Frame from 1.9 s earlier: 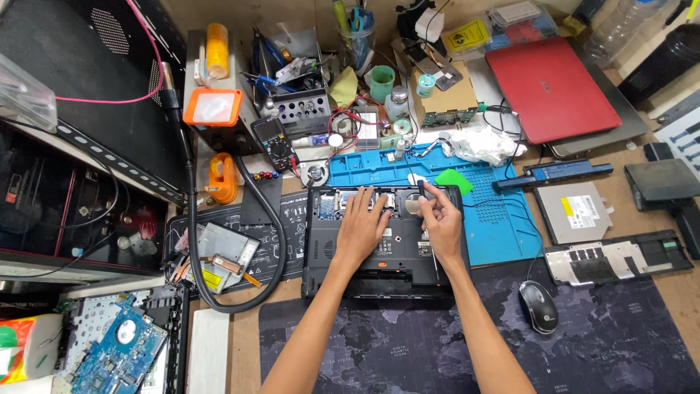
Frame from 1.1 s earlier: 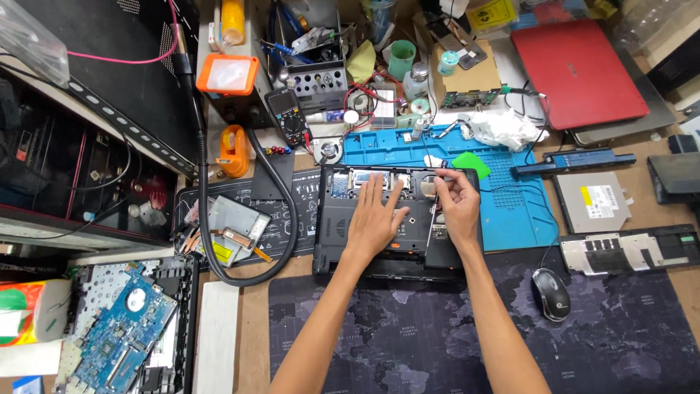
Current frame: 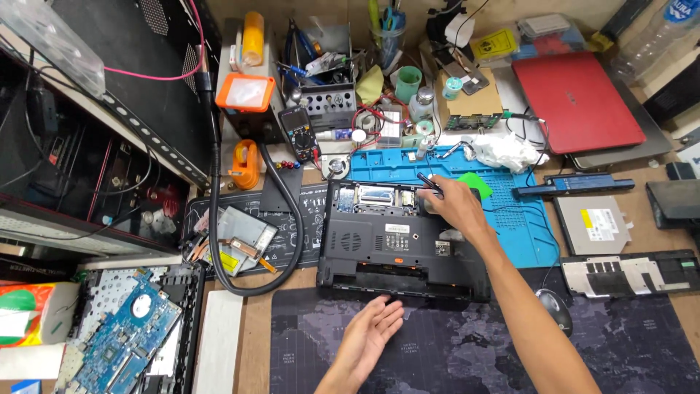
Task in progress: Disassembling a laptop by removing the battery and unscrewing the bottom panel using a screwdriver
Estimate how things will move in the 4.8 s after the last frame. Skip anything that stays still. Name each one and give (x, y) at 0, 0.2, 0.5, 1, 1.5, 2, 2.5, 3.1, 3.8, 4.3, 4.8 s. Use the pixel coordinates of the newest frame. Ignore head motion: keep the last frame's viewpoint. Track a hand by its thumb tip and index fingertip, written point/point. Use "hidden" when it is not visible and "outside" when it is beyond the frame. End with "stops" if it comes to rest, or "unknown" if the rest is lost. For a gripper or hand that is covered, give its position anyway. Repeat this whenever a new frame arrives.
black laptop: (404, 242) (405, 242) (402, 240) (393, 256) (389, 292) (381, 269) (401, 256) stops
dark precision screwdriver: (431, 186) (433, 184) (426, 181) (425, 196) (458, 263) (434, 329) (414, 333) (413, 328) (389, 283) (491, 240) (485, 236)
left hand: (380, 306)/(388, 298) (378, 299)/(386, 297) (381, 290)/(382, 299) (363, 297)/(360, 307) (325, 298)/(332, 293) (357, 200)/(350, 209) (399, 196)/(399, 201) (399, 200)/(406, 196) (324, 204)/(333, 199) (328, 263)/(316, 241) (340, 269)/(324, 260)
right hand: (420, 192)/(428, 189) (425, 187)/(432, 187) (421, 187)/(431, 186) (420, 206)/(433, 205) (444, 278)/(456, 277) (409, 329)/(422, 327) (393, 325)/(382, 322) (398, 315)/(393, 326) (398, 294)/(390, 288) (469, 242)/(484, 242) (466, 236)/(485, 247)

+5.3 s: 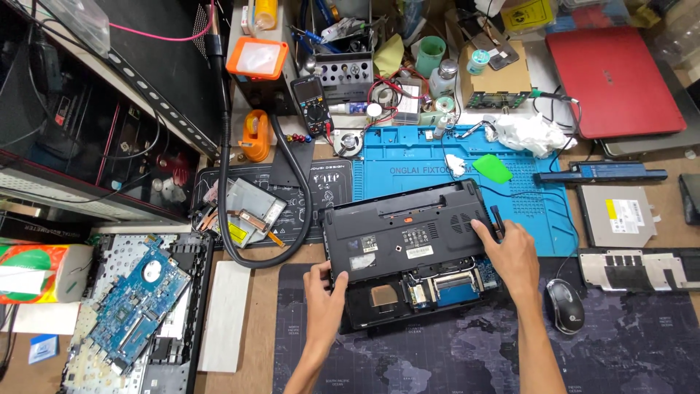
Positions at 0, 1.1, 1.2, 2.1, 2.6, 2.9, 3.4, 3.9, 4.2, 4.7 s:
dark precision screwdriver: (500, 224) (344, 187) (343, 188) (332, 189) stops
left hand: (342, 274)/(337, 267) (321, 205)/(335, 197) (321, 205)/(335, 197) (332, 205)/(337, 201) (335, 211)/(337, 207) stops
right hand: (475, 223)/(501, 242) (347, 186)/(354, 171) (345, 187)/(351, 171) (326, 183)/(338, 176) (321, 183)/(324, 174) (330, 178)/(332, 172) (328, 184)/(334, 176) (329, 182)/(329, 174) (335, 182)/(338, 176) (327, 185)/(327, 174)

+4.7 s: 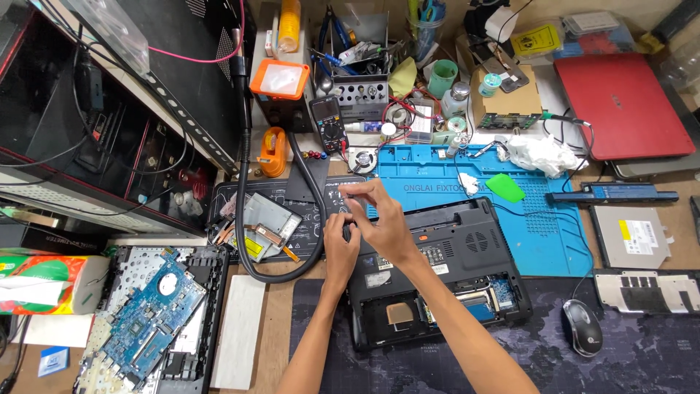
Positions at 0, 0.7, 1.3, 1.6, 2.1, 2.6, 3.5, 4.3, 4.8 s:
dark precision screwdriver: (349, 205) (352, 204) (372, 191) (393, 189) (448, 184) (457, 193) (458, 196) (457, 196) (456, 190)
right hand: (347, 203)/(347, 193) (350, 204)/(352, 190) (375, 191)/(388, 171) (404, 182)/(411, 165) (447, 189)/(436, 173) (459, 198)/(452, 189) stops

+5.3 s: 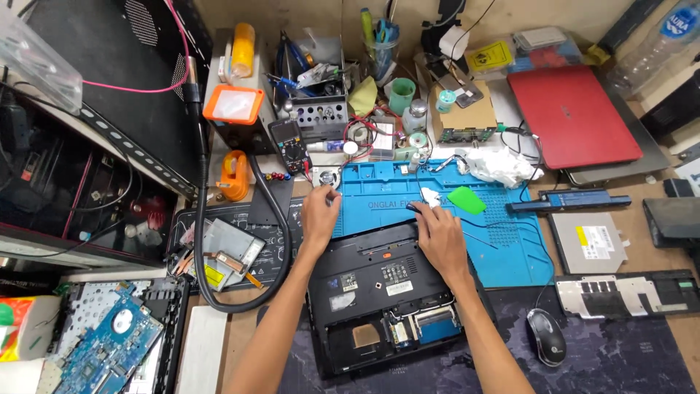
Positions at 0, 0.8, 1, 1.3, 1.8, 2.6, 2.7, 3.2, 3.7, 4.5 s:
dark precision screwdriver: (416, 208) (416, 207) (416, 207) (416, 206) (416, 207) (416, 207) (416, 207) (417, 209) (418, 209) (468, 194)
left hand: (338, 198)/(338, 200) (347, 175)/(349, 177) (346, 175)/(346, 178) (343, 174)/(345, 177) (335, 182)/(344, 171) (340, 205)/(354, 179) (349, 215)/(360, 191) (382, 245)/(374, 228) stops
right hand: (416, 213)/(412, 206) (416, 212)/(413, 205) (417, 212)/(413, 205) (417, 211)/(413, 204) (417, 211)/(414, 205) (417, 212)/(414, 206) (416, 213)/(414, 206) (418, 215)/(415, 207) (418, 215)/(415, 207) (462, 193)/(456, 179)

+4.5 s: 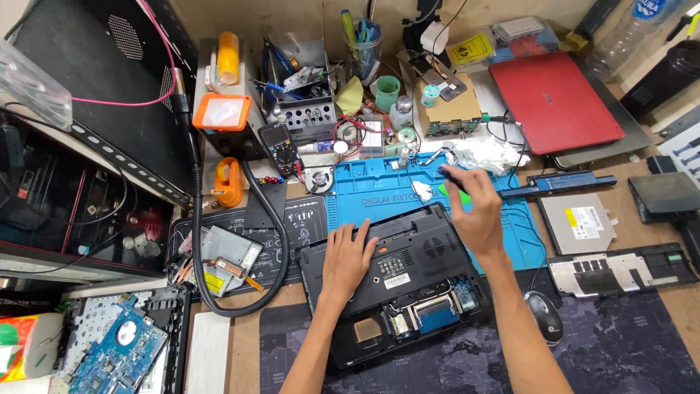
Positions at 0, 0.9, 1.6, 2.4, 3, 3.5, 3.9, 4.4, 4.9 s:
dark precision screwdriver: (454, 182) (452, 182) (441, 186) stops
left hand: (379, 240)/(368, 222) (414, 233)/(400, 212) stops
right hand: (449, 181)/(441, 168) (465, 174)/(486, 158) (449, 177)/(463, 163) (442, 180)/(458, 169) (444, 167)/(456, 163) stops

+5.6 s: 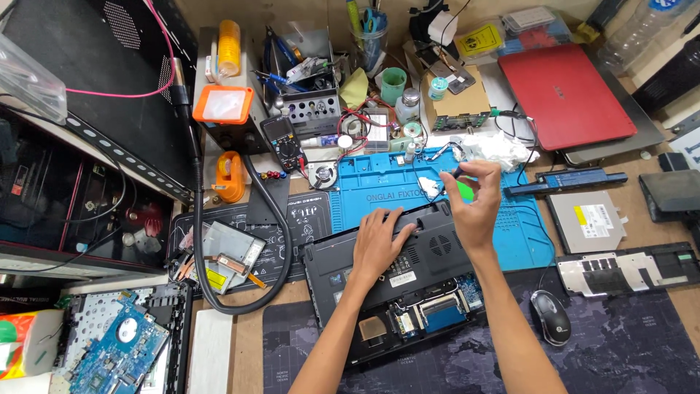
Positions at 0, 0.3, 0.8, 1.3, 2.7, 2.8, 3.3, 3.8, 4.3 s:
dark precision screwdriver: (445, 188) (446, 183) (445, 186) (448, 183) (450, 186) (450, 186) (431, 190) (418, 196) (419, 195)
left hand: (412, 228)/(402, 212) (411, 226)/(401, 213) (409, 224)/(400, 213) (408, 223)/(401, 212) (399, 221)/(398, 220) (398, 221)/(398, 220) (399, 220)/(399, 221) (397, 219)/(400, 219) (391, 212)/(394, 214)
right hand: (448, 174)/(464, 167) (451, 169)/(461, 163) (449, 176)/(463, 167) (452, 176)/(467, 160) (466, 178)/(491, 160) (466, 178)/(492, 160) (434, 195)/(425, 178) (425, 204)/(417, 195) (424, 203)/(417, 193)

